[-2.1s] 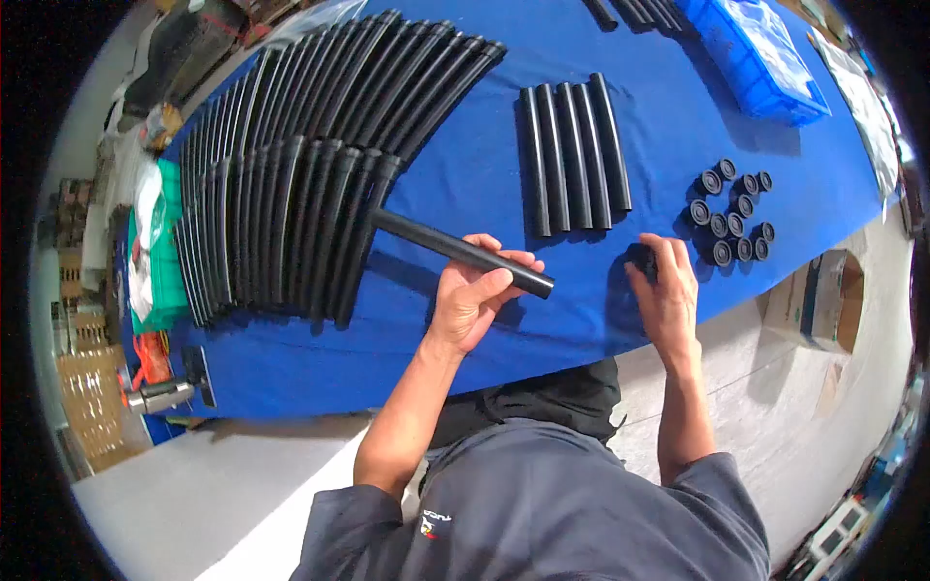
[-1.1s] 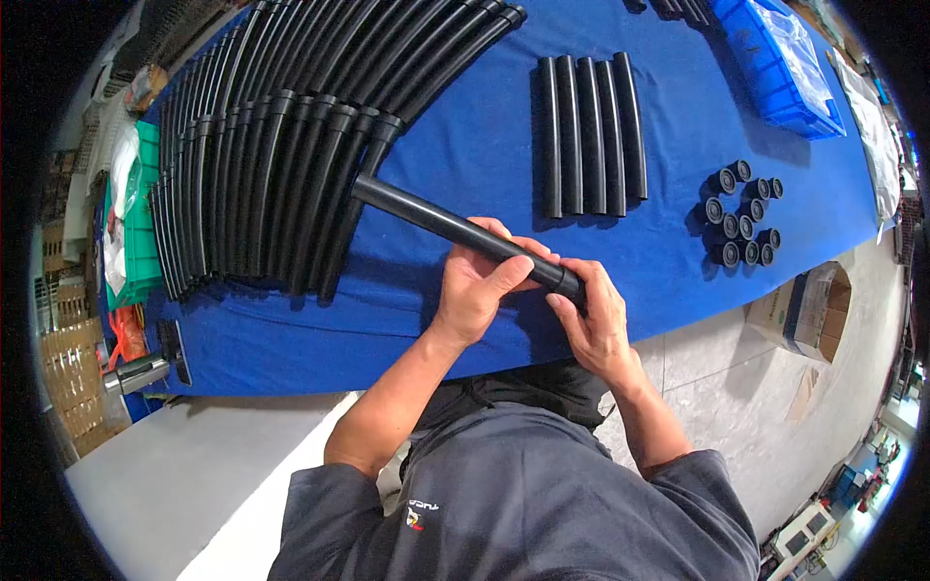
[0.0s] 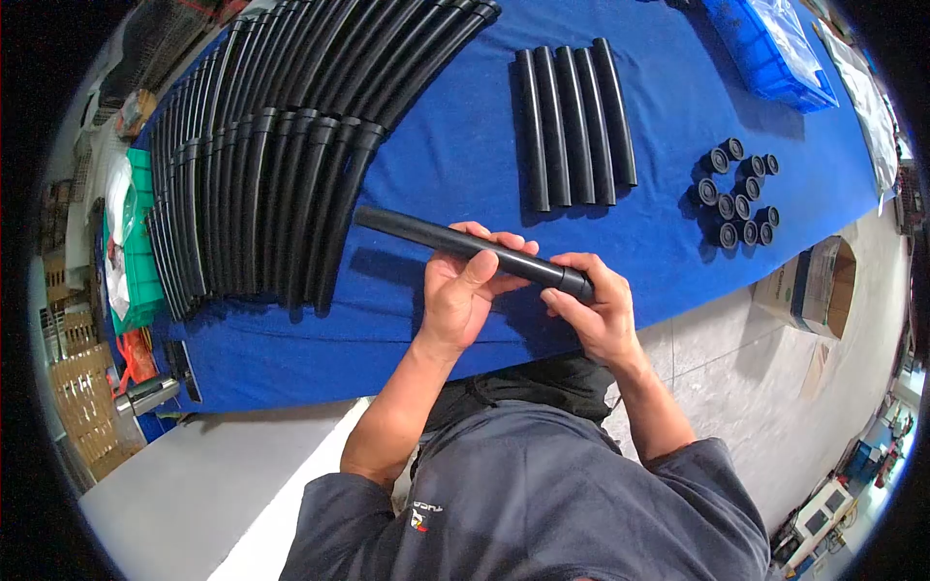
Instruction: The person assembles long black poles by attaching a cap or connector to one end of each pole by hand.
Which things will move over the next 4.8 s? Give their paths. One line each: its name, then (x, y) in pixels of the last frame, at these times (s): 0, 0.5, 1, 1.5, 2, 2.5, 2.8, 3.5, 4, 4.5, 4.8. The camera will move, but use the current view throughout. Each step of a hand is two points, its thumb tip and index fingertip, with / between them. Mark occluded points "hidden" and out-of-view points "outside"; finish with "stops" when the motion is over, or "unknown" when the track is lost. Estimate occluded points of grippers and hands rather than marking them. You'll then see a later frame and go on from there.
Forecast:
long black pole: (468, 247) (469, 251) (471, 248) (470, 249) (472, 252) (484, 252) stops
round black cap: (577, 285) (578, 286) (582, 285) (579, 282) (582, 291) (584, 297) (580, 291) (582, 292) (585, 297) stops

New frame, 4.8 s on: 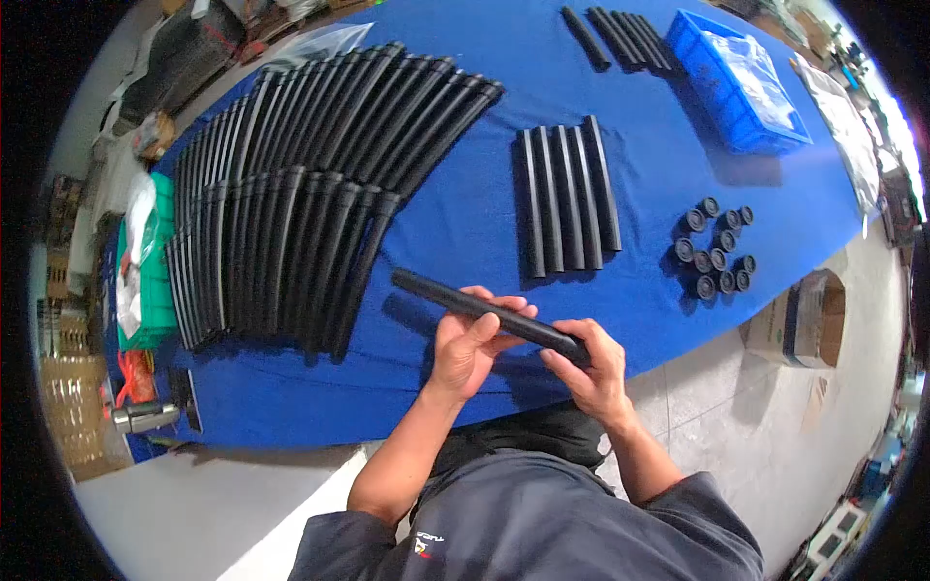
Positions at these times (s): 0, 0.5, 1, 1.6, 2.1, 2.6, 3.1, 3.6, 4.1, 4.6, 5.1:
right hand: (545, 356)/(557, 329) (550, 355)/(558, 332) (555, 354)/(564, 329) (553, 355)/(561, 330) (553, 358)/(562, 334) (562, 355)/(563, 337) (561, 351)/(570, 330) (566, 346)/(575, 327) (556, 364)/(578, 304) (555, 348)/(564, 325) (566, 334)/(570, 317)

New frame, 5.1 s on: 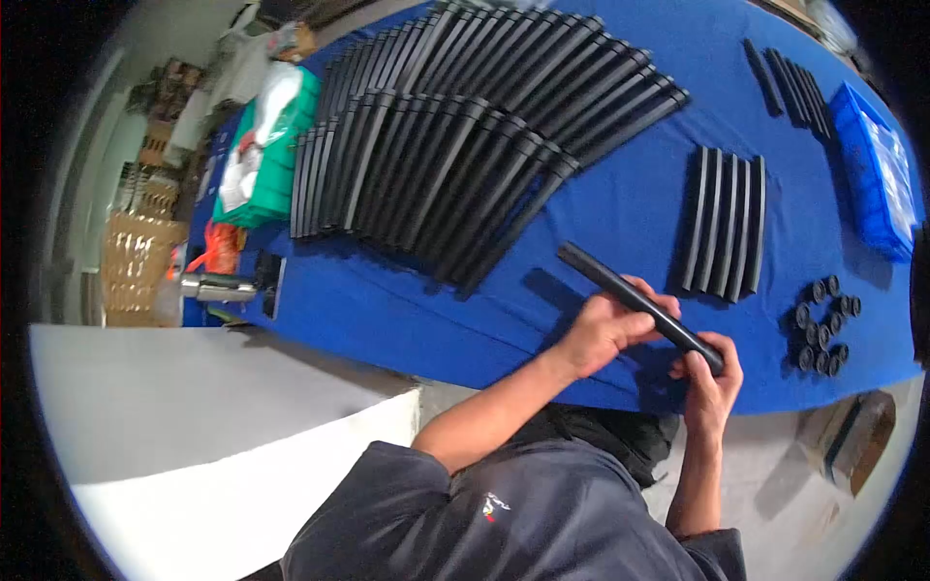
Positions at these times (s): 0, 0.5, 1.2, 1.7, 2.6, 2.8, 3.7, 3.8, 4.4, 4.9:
long black pole: (641, 305) (634, 324) (450, 212) (354, 162) (376, 159) stops
round black cap: (712, 362) (712, 365) (528, 140) (367, 97) (403, 92) stops
long black pole: (713, 221) (713, 221) (713, 221) (713, 221) (713, 221) (713, 221) (609, 268) (601, 277) stops
round black cap: (801, 315) (801, 315) (801, 315) (801, 315) (801, 315) (801, 315) (801, 315) (801, 315) (759, 334) (761, 334)
left hand: (647, 317)/(650, 293) (648, 338)/(670, 315) (475, 207)/(464, 180) (382, 146)/(368, 135) (456, 137)/(443, 114) (607, 200)/(625, 178) (627, 282)/(637, 251) (620, 290)/(632, 259) (620, 291)/(632, 260) (623, 286)/(627, 271)
right hand: (692, 351)/(699, 337) (692, 364)/(697, 344) (696, 360)/(709, 310) (696, 354)/(698, 323) (695, 357)/(693, 331) (694, 357)/(692, 331) (768, 345)/(785, 335) (797, 330)/(822, 318) (750, 337)/(771, 322) (671, 365)/(687, 330)

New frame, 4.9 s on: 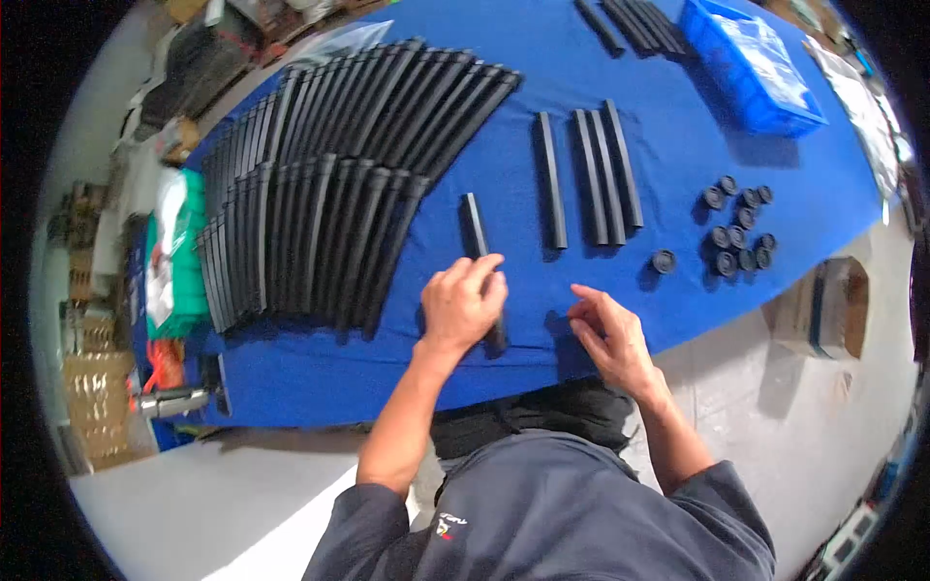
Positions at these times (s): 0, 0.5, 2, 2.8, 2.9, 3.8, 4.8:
long black pole: (484, 272) (510, 319) (504, 312) (508, 329) (507, 329) (470, 276) (484, 279)
round black cap: (663, 261) (663, 261) (663, 261) (663, 261) (663, 261) (660, 270) (579, 305)
left hand: (499, 274)/(497, 258) (516, 332)/(515, 285) (485, 299)/(499, 287) (491, 326)/(508, 308) (485, 330)/(498, 312) (511, 282)/(507, 255) (527, 290)/(514, 267)
right hand: (575, 327)/(577, 289) (553, 347)/(552, 308) (552, 359)/(550, 303) (559, 353)/(561, 316) (562, 349)/(564, 312) (655, 279)/(650, 248) (563, 317)/(568, 286)

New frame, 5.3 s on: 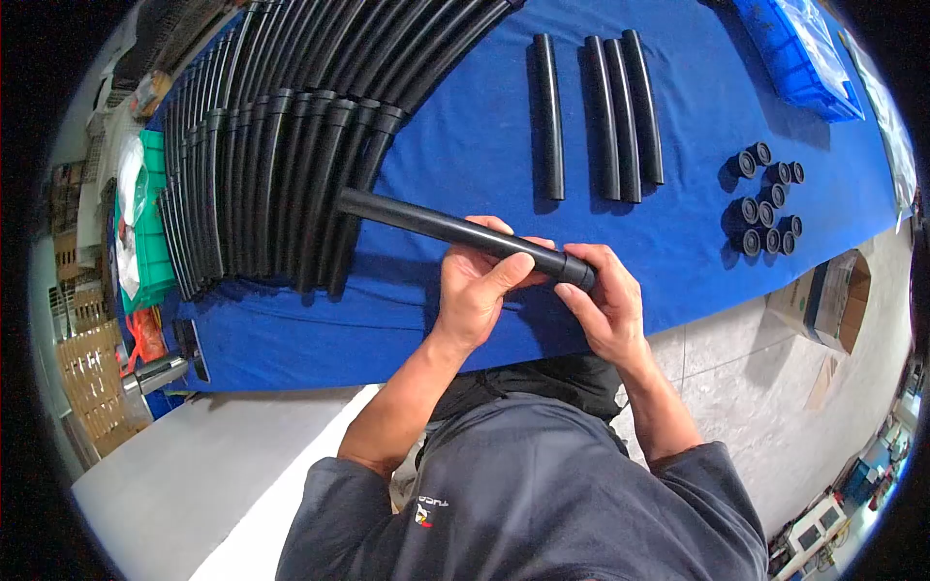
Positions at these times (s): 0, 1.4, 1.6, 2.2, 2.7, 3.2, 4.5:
long black pole: (465, 234) (488, 244) stops
round black cap: (578, 273) (598, 285) (602, 283) (606, 281) (606, 292) stops
left hand: (525, 255)/(510, 227) (500, 253)/(493, 220) (499, 255)/(494, 224) (504, 258)/(493, 228) (509, 267)/(504, 235) (501, 256)/(499, 232) (507, 270)/(501, 235)
right hand: (560, 287)/(571, 251) (559, 297)/(578, 258) (565, 292)/(574, 260) (568, 287)/(579, 263) (567, 301)/(569, 270) (576, 297)/(577, 270) (584, 296)/(580, 265)

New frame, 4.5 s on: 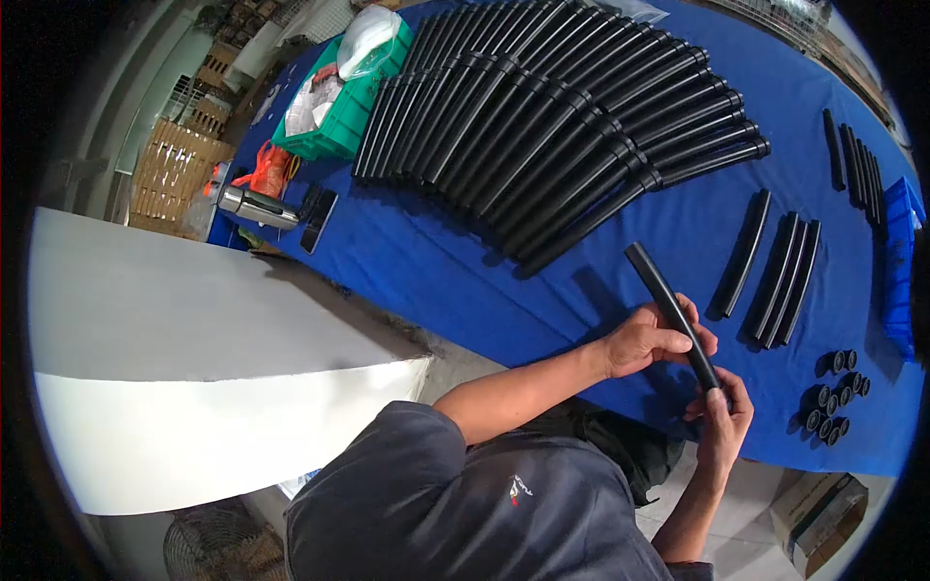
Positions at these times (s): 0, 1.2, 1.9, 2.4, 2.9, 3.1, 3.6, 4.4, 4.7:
long black pole: (680, 320) (688, 328) (686, 330) (689, 332) (688, 331) (692, 328) (678, 334) (563, 18) (555, 31)
round black cap: (718, 399) (730, 402) (729, 398) (729, 402) (731, 399) (734, 398) (745, 389) outside (590, 1)
left hand: (688, 341)/(694, 316) (690, 329)/(699, 312) (692, 330)/(697, 315) (693, 336)/(700, 316) (695, 336)/(704, 317) (687, 379)/(691, 372) (690, 358)/(714, 344) (575, 21)/(560, 5) (562, 25)/(556, 14)
right hand: (712, 389)/(716, 369) (706, 390)/(727, 375) (711, 388)/(723, 374) (707, 388)/(727, 374) (712, 386)/(719, 373) (718, 385)/(725, 373) (713, 398)/(742, 364) stops

